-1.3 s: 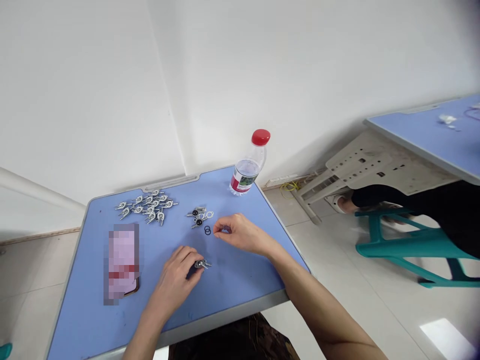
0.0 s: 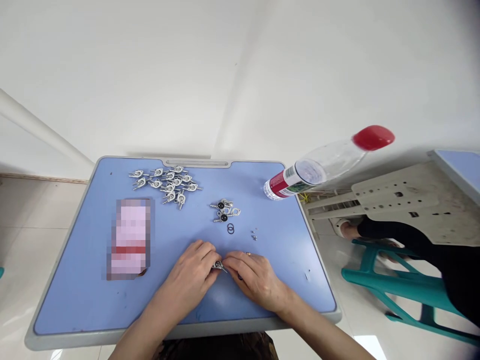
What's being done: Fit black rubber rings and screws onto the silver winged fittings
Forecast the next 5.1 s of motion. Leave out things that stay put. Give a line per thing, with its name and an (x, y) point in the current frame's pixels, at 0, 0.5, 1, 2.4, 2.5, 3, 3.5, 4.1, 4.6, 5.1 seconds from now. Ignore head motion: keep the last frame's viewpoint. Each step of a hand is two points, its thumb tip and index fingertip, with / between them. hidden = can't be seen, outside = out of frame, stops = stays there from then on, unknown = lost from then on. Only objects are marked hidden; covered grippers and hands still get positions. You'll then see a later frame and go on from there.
small purple screwdriver: hidden hidden (261, 271) (239, 259) (237, 257) (235, 262) (235, 264) (231, 272) stops
left hand: (216, 267)/(221, 267) (216, 266)/(222, 267) (216, 267)/(222, 268) (216, 267)/(218, 266) (216, 266)/(218, 265) (215, 266)/(219, 264) (214, 265)/(219, 263) stops
right hand: (231, 265)/(223, 265) (236, 270)/(222, 265) (248, 265)/(239, 260) (242, 247)/(237, 251) (240, 247)/(236, 251) (239, 255)/(234, 259) (239, 261)/(233, 263) (232, 274)/(219, 272) (238, 278)/(218, 273) (238, 275)/(216, 260)

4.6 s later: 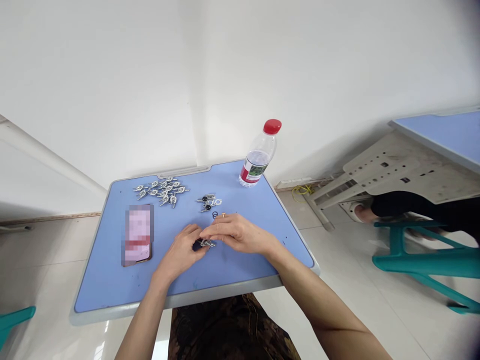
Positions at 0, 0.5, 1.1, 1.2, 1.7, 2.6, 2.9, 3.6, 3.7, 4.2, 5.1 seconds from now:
small purple screwdriver: (209, 236) (208, 234) (207, 234) (208, 234) (209, 234) (216, 228) (239, 198) hidden hidden hidden hidden
tiny silver screw: hidden hidden hidden hidden hidden hidden (236, 218) (236, 218) (233, 216) (203, 231) (199, 229)
left hand: (207, 245)/(211, 238) (208, 245)/(211, 240) (209, 245)/(211, 240) (209, 244)/(212, 240) (209, 244)/(211, 239) (208, 245)/(209, 243) (206, 241)/(205, 233) (193, 226)/(191, 221) (193, 226)/(191, 221) (201, 232)/(204, 239) (198, 230)/(199, 236)
right hand: (213, 237)/(199, 237) (213, 235)/(197, 229) (209, 237)/(199, 232) (210, 236)/(200, 232) (211, 235)/(200, 232) (210, 233)/(212, 231) (249, 186)/(243, 190) (237, 213)/(237, 217) (237, 213)/(236, 217) (206, 230)/(206, 230) (205, 228)/(201, 230)

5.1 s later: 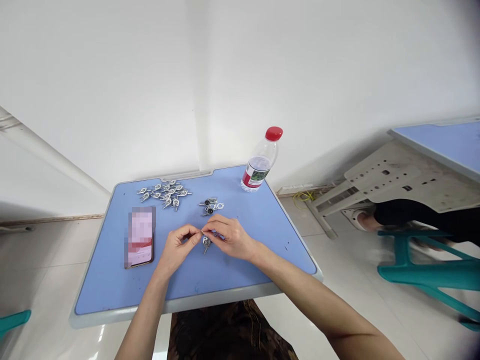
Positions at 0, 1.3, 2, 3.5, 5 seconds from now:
left hand: (201, 233)/(201, 240) (207, 246)/(211, 247) (204, 246)/(207, 246) (204, 243)/(206, 239) (202, 243)/(205, 243)
right hand: (207, 232)/(203, 234) (216, 232)/(212, 235) (217, 240)/(213, 243) (214, 232)/(207, 235) (210, 239)/(206, 240)

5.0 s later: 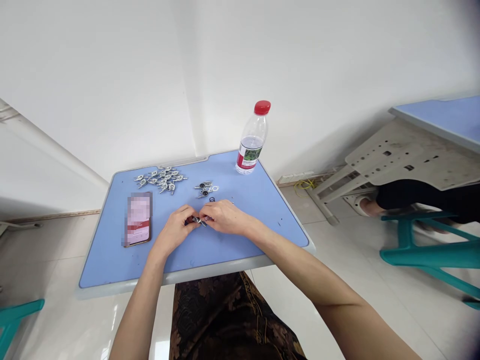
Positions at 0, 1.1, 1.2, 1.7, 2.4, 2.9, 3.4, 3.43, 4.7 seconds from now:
small purple screwdriver: hidden hidden hidden (212, 205) (199, 208) (199, 209) (198, 208) (198, 208) (200, 204)
right hand: (206, 218)/(202, 220) (207, 217)/(204, 214) (207, 210)/(203, 209) (205, 197)/(205, 209) (195, 210)/(191, 215) (194, 210)/(190, 213) (194, 210)/(191, 215) (194, 210)/(191, 215) (205, 200)/(191, 195)

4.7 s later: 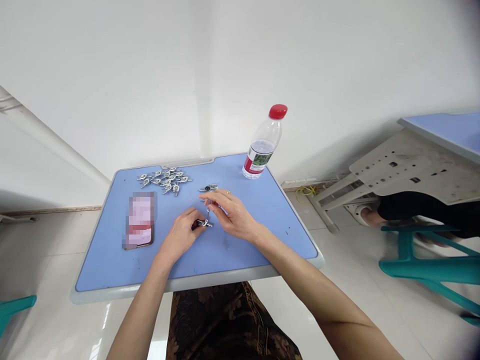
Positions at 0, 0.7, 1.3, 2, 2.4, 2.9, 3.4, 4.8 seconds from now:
right hand: (213, 205)/(199, 199) (210, 208)/(197, 203) (206, 207)/(193, 201) (204, 209)/(198, 206) (204, 211)/(194, 207) (202, 210)/(195, 208) (206, 208)/(197, 205) (209, 208)/(199, 204)

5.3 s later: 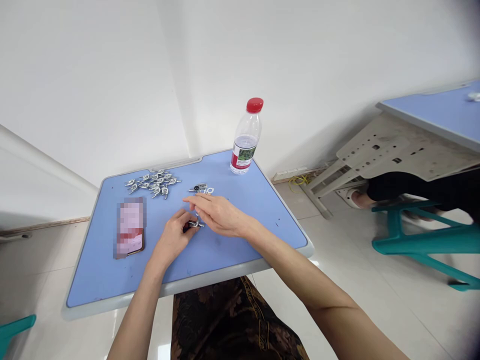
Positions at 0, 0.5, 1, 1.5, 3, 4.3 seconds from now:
right hand: (196, 208)/(183, 204) (194, 207)/(185, 204) (187, 211)/(190, 213) (186, 205)/(189, 205) (191, 211)/(190, 212) (194, 205)/(197, 208)

